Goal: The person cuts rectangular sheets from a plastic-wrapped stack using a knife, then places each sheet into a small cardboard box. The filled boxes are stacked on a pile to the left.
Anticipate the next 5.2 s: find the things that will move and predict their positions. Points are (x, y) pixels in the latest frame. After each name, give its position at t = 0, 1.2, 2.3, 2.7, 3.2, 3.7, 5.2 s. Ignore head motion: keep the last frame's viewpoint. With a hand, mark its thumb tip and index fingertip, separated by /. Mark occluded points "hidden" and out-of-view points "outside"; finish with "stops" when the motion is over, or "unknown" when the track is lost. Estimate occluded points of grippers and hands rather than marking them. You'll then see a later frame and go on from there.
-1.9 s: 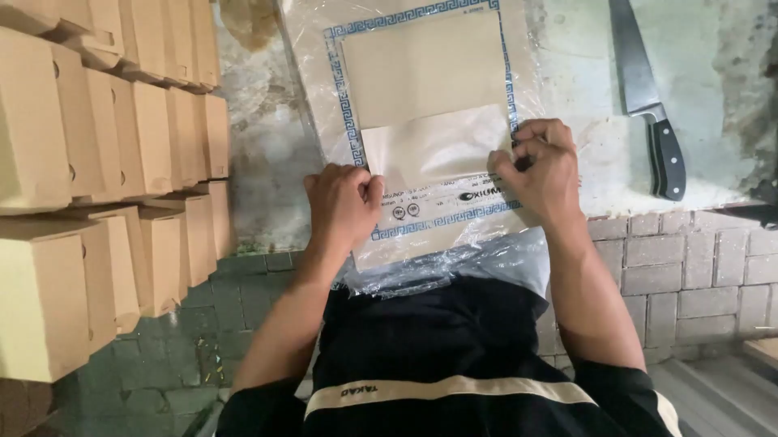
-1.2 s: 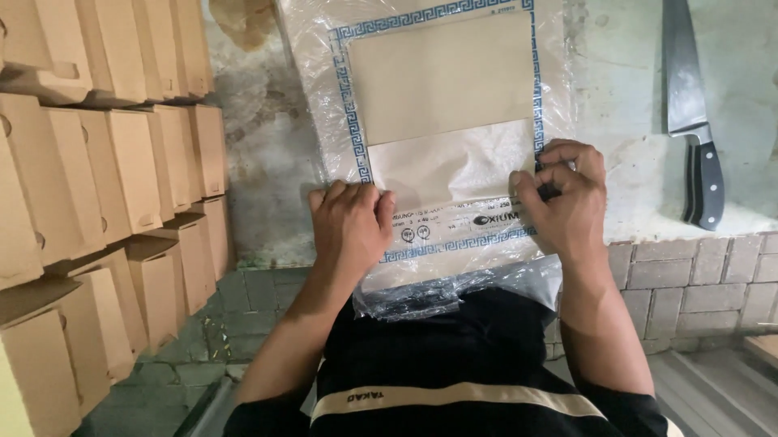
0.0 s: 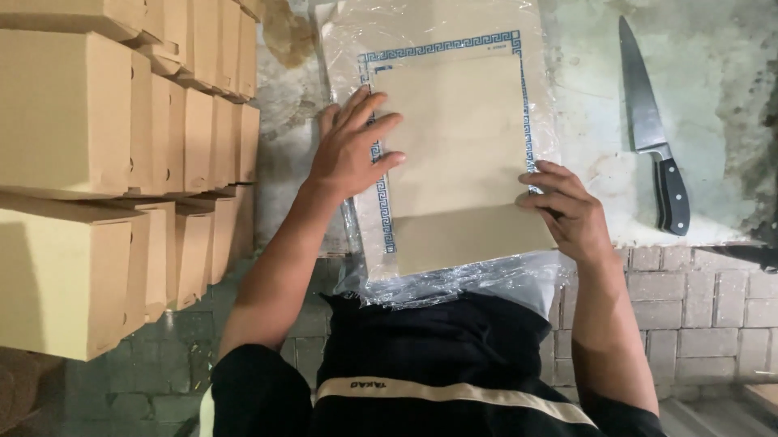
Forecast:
large folded brown paper sheet: (459, 160) (447, 175) (442, 146) (440, 142) stops
left hand: (405, 156)/(399, 121) (415, 220)/(399, 158) (422, 219)/(416, 185) (382, 197)/(390, 148) (386, 190)/(404, 187) (382, 196)/(400, 184) (402, 223)/(395, 184)
right hand: (527, 205)/(520, 201) (508, 250)/(503, 235) (510, 212)/(509, 201) (499, 187)/(515, 183) (488, 185)/(510, 173) (491, 183)/(513, 173) (489, 171)/(513, 170)

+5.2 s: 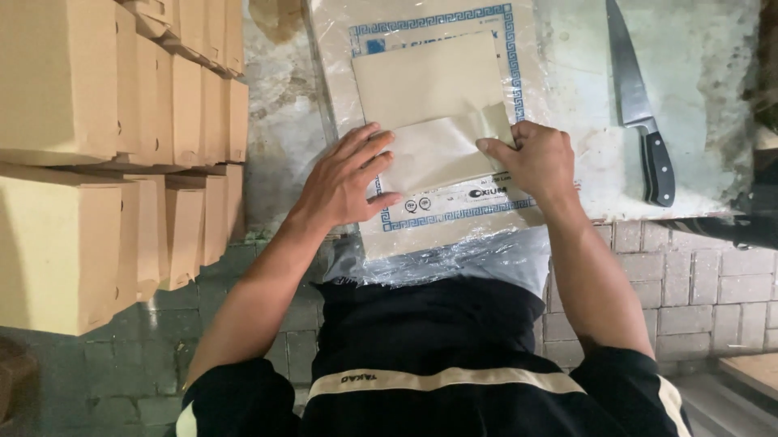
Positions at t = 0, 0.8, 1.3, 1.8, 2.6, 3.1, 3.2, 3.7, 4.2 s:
black-handled kitchen knife: (636, 101) (636, 101) (636, 101) (636, 101) (632, 115) (570, 270) (551, 276) (516, 303) (505, 249)
large folded brown paper sheet: (434, 114) (433, 116) (435, 114) (434, 110) (439, 146) (441, 144) (440, 142) (467, 145) (477, 156)
left hand: (401, 200)/(392, 162) (399, 197)/(411, 158) (398, 196)/(406, 151) (399, 197)/(406, 153) (427, 219)/(446, 165) (438, 216)/(446, 170) (443, 213)/(449, 175) (469, 192)/(467, 188) (502, 230)/(489, 199)
right hand: (486, 148)/(508, 146) (454, 162)/(476, 139) (491, 178)/(513, 175) (486, 167)/(516, 157) (644, 167)/(655, 157) (573, 335)/(580, 306) (563, 349)/(571, 317) (539, 370)/(543, 344) (507, 326)/(515, 292)

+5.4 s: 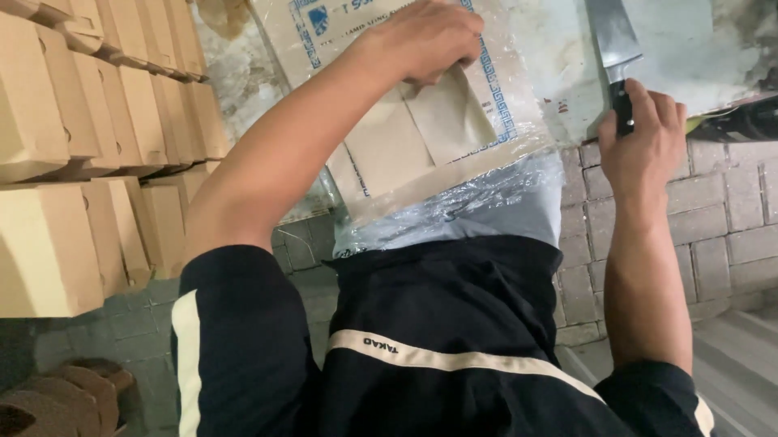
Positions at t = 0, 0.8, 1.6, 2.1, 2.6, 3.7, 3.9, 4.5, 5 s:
black-handled kitchen knife: (617, 39) (615, 38) (615, 38) (615, 38) (615, 38) (611, 31) (624, 57) (521, 200) (471, 169)
large folded brown paper sheet: (419, 103) (418, 116) (398, 114) (396, 109) (396, 100) (400, 113) (406, 103) (413, 107) (410, 90)
left hand: (430, 55)/(445, 69) (378, 130)/(381, 130) (383, 150)/(375, 134) (378, 141)/(392, 96) (407, 127)/(404, 65) (388, 155)/(407, 125) (394, 141)/(400, 132) (398, 104)/(421, 100) (454, 128)/(432, 79)
right hand: (615, 112)/(630, 83) (496, 105)/(474, 96) (425, 142)/(428, 92) (412, 159)/(425, 88) (410, 156)/(421, 84) (613, 93)/(631, 54) (621, 118)/(634, 85) (551, 249)/(548, 215) (486, 232)/(483, 215)

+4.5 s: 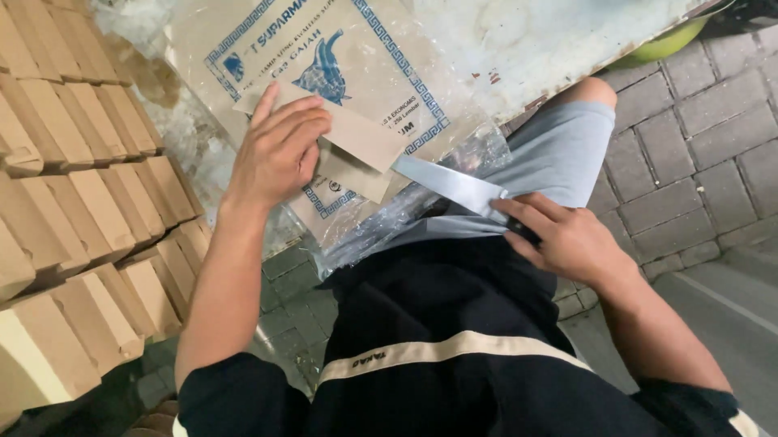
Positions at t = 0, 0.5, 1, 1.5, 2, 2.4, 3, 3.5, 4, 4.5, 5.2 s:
black-handled kitchen knife: (468, 192) (418, 169) (406, 170) (430, 170) (431, 161) (440, 173) (423, 146) (442, 123) (557, 95) (487, 101) outside
large folded brown paper sheet: (328, 136) (326, 118) (334, 106) (355, 112) (362, 114) (376, 133) (376, 136) (381, 133) (382, 144) (353, 75) (301, 99)
small rectangular brown paper piece: hidden hidden hidden hidden hidden hidden hidden hidden hidden (392, 155) outside
left hand: (315, 136)/(331, 128) (377, 142)/(344, 99) (381, 112)/(346, 64) (407, 130)/(373, 73) (413, 145)/(386, 83) (414, 134)/(386, 74) (411, 134)/(370, 73) (419, 140)/(382, 74) (378, 130)/(354, 56) (290, 104)/(286, 98) (266, 153)/(258, 159)
right hand: (509, 235)/(496, 202) (444, 229)/(442, 211) (421, 227)/(421, 220) (448, 216)/(451, 229) (443, 209)/(445, 223) (453, 222)/(441, 221) (425, 192)/(431, 211) (444, 179)/(446, 192) (510, 184)/(525, 171) (438, 190)/(464, 170) outside

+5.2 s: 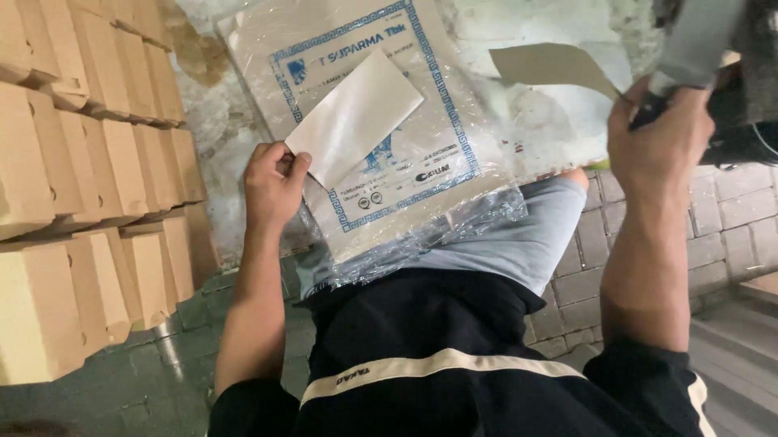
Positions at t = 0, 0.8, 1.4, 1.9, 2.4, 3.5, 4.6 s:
black-handled kitchen knife: (703, 36) (650, 77) (522, 195) (515, 206) (502, 209) (493, 207) (512, 229)
large folded brown paper sheet: (355, 118) (360, 102) (371, 150) (361, 130) (427, 123) (465, 106) (392, 116)
small rectangular brown paper piece: (557, 68) (594, 82) (595, 102) stops
left hand: (305, 157)/(294, 161) (302, 149)/(303, 144) (291, 145)/(298, 135) (291, 116)/(294, 105) (394, 145)/(386, 148) (477, 86)/(475, 63) (389, 169)/(409, 149)
right hand: (625, 105)/(643, 97) (567, 149)/(598, 142) (551, 249)/(535, 238) (536, 257)/(535, 256) (531, 259)/(527, 248) (524, 270)/(528, 250) (544, 284)/(547, 266)

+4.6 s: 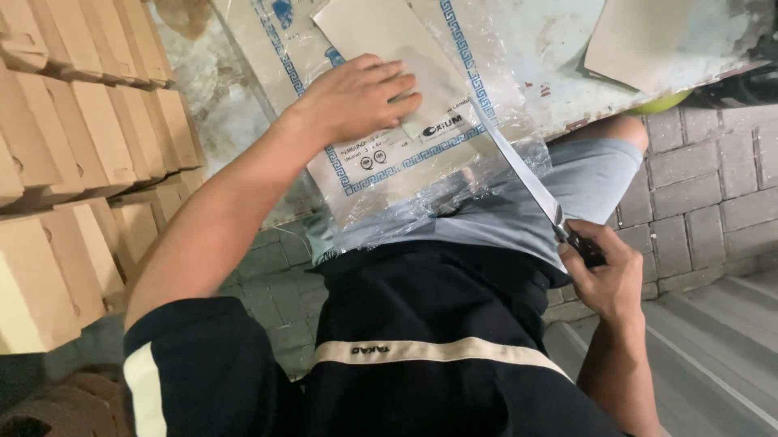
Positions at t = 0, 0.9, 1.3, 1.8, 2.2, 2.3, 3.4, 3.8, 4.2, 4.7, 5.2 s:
black-handled kitchen knife: (532, 186) (515, 194) (515, 190) (506, 189) (505, 192) (506, 191) (486, 150) (472, 146) (464, 151) (468, 156) (475, 156)
large folded brown paper sheet: (391, 58) (393, 52) (384, 36) (379, 35) (380, 35) (380, 33) (411, 91) (409, 79) (419, 80) (419, 84) (429, 88)
left hand: (391, 121)/(412, 97) (421, 71)/(392, 77) (415, 69)/(449, 85) (409, 111)/(406, 89) (410, 104)/(411, 101) (408, 100)/(410, 99) (469, 163)/(474, 104) (451, 154)/(479, 122) (462, 168)/(479, 145) (468, 154)/(463, 93) (468, 168)/(474, 106)
right hand: (567, 247)/(571, 227) (548, 249)/(552, 230) (553, 249)/(556, 229) (545, 251)/(547, 229) (545, 250)/(546, 230) (545, 250)/(546, 228) (504, 208)/(511, 181) (488, 231)/(487, 190) (469, 225)/(459, 204) (474, 206)/(466, 216) (481, 208)/(472, 219)

